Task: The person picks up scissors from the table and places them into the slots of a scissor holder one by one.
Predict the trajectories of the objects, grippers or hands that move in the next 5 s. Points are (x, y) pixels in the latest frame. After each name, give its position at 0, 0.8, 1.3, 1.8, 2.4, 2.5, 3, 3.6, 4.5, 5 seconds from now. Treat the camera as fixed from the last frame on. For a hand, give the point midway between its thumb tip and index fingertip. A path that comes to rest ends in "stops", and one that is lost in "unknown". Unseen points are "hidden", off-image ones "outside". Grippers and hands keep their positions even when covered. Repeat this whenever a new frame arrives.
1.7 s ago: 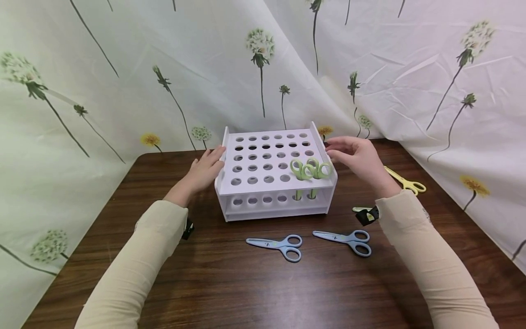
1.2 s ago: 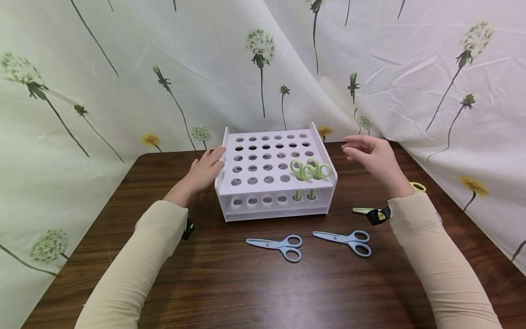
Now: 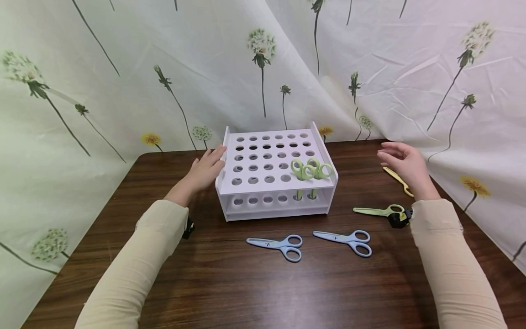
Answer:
right hand: (368, 149) (386, 158) (398, 165) (404, 172) (405, 177) (405, 178) (402, 182) (400, 188) (402, 187) (406, 184)

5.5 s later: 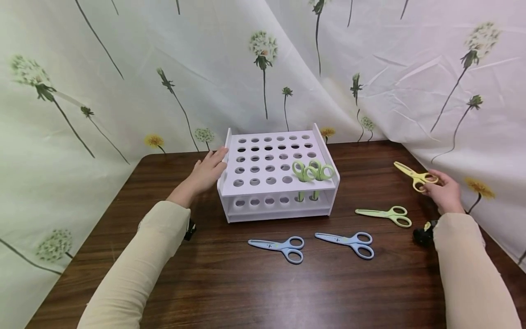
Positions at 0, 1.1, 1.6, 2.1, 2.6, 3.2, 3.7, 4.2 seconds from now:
yellow scissors: (415, 176) (408, 153) (400, 137) (385, 123) (367, 120) (351, 118) (340, 122) (332, 126)
right hand: (414, 175) (408, 150) (401, 133) (387, 120) (373, 113) (357, 108) (345, 109) (336, 112)

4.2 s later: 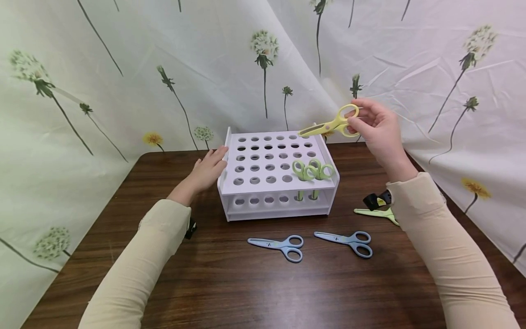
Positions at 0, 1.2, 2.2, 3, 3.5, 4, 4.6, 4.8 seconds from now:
yellow scissors: (333, 125) (313, 142) (305, 153) (299, 159) (297, 162) (295, 164) (293, 167) (292, 169)
right hand: (337, 111) (312, 124) (299, 134) (292, 140) (291, 143) (287, 147) (283, 151) (282, 153)

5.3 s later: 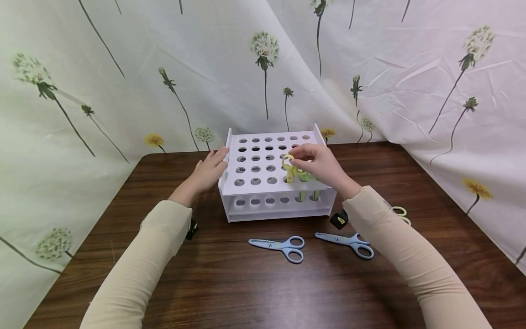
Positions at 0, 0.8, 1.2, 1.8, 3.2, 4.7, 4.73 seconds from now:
right hand: (279, 159) (276, 167) (277, 167) (285, 162) (341, 160) (371, 186) (372, 186)

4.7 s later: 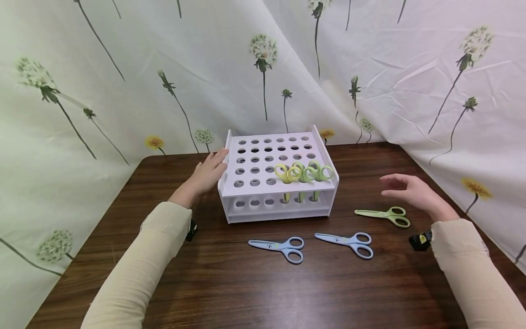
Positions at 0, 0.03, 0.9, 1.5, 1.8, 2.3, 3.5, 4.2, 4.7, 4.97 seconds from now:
light green scissors: (385, 215) (385, 215) (385, 215) (385, 214) (382, 214) (375, 213) (374, 212) (372, 201) (371, 178) (369, 165)
right hand: (370, 186) (371, 187) (376, 201) (377, 207) (374, 207) (367, 208) (368, 212) (368, 202) (369, 177) (366, 164)

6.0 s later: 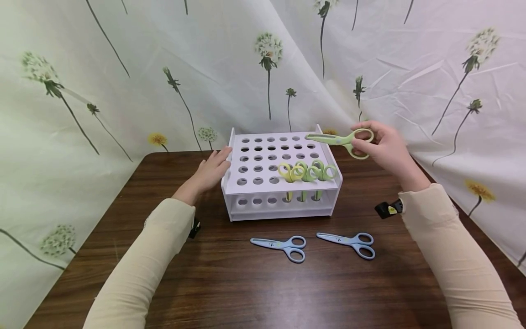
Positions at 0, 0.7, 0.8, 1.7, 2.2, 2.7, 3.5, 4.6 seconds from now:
light green scissors: (344, 141) (328, 135) (326, 135) (306, 141) (298, 146) (294, 149) (287, 158) (281, 168)
right hand: (339, 136) (326, 124) (324, 123) (301, 125) (290, 131) (285, 134) (276, 143) (268, 156)

